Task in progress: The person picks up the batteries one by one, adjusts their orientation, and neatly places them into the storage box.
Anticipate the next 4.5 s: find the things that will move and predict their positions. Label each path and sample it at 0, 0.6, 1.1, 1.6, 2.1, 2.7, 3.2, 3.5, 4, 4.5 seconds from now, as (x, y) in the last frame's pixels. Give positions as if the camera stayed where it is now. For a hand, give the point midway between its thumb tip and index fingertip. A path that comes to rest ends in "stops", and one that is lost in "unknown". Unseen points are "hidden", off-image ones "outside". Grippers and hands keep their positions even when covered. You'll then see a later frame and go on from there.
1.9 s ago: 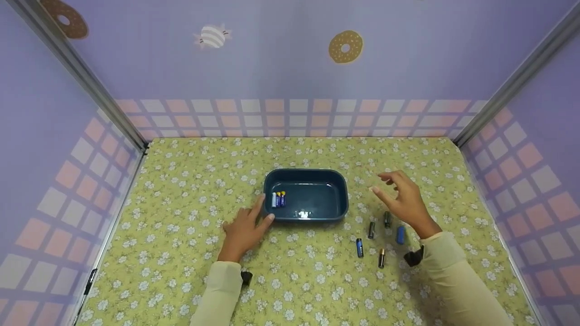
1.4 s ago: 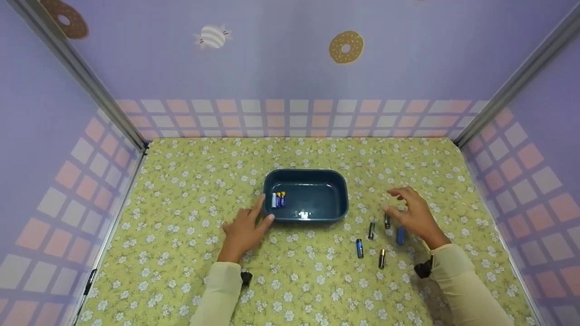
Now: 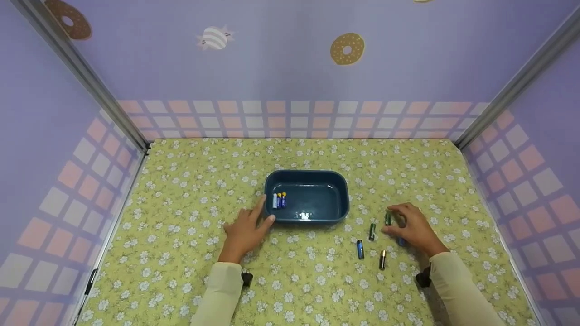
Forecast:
dark green battery: (388, 219) (388, 219) (388, 218) (385, 215) (372, 204) (351, 191) (334, 184) (319, 184) (302, 184) (294, 190)
right hand: (381, 215) (380, 218) (380, 217) (378, 212) (365, 201) (343, 189) (327, 182) (313, 183) (297, 183) (289, 188)

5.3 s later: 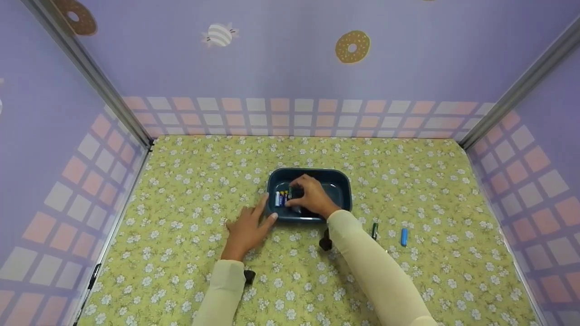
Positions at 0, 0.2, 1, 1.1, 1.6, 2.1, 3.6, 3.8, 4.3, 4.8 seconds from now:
right hand: (284, 191) (284, 193) (284, 195) (284, 195) (285, 196) (284, 196) (370, 179) (384, 189) (399, 209) (402, 224)

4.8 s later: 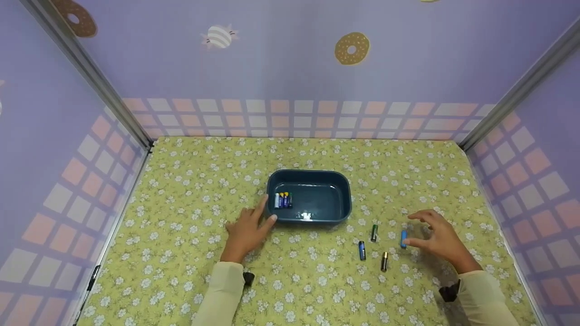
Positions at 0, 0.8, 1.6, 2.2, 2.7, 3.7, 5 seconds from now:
light blue battery: (403, 239) (403, 239) (404, 238) (403, 238) (403, 237) (382, 220) (329, 193)
right hand: (402, 226) (398, 235) (396, 236) (397, 236) (396, 235) (377, 219) (322, 191)

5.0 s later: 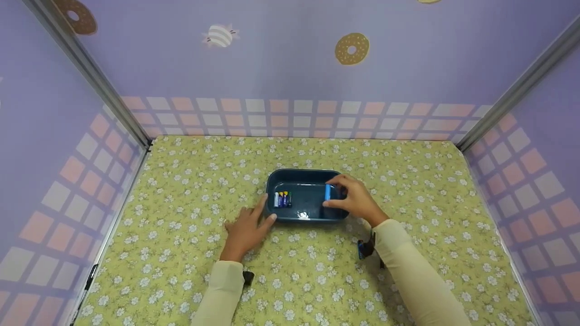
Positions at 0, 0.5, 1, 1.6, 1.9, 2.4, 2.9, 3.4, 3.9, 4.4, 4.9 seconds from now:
light blue battery: (328, 192) (310, 190) (298, 193) (296, 195) stops
right hand: (322, 190) (304, 188) (293, 190) (290, 194) (290, 196) (290, 197) (289, 198) (289, 198) (289, 197) (301, 183) (337, 176)

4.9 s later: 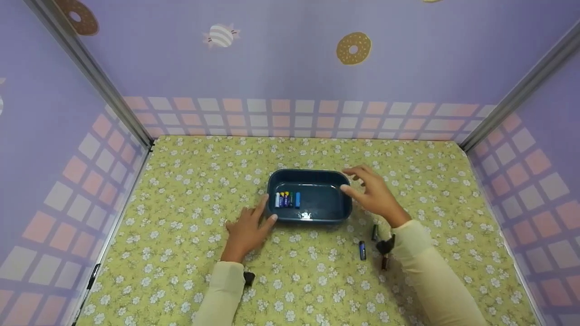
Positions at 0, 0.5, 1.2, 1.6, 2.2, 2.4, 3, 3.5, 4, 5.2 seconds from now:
green and black battery: (374, 233) (374, 233) (374, 233) (374, 233) (375, 231) (375, 231) (374, 231) (375, 232) (375, 232) (358, 210)
right hand: (338, 176) (370, 194) (373, 219) (372, 224) (370, 227) (369, 228) (369, 229) (369, 230) (369, 230) (353, 209)

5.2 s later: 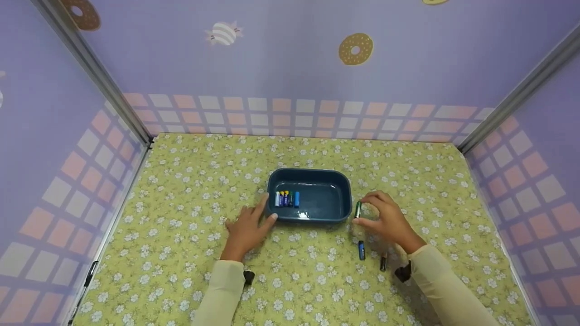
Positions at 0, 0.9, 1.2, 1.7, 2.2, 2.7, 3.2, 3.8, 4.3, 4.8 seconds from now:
green and black battery: (358, 210) (328, 189) (318, 187) (305, 187) (301, 190) (300, 194) (298, 196) stops
right hand: (352, 208) (322, 187) (312, 185) (300, 186) (296, 189) (295, 193) (293, 196) (292, 197) (298, 187) (322, 172)

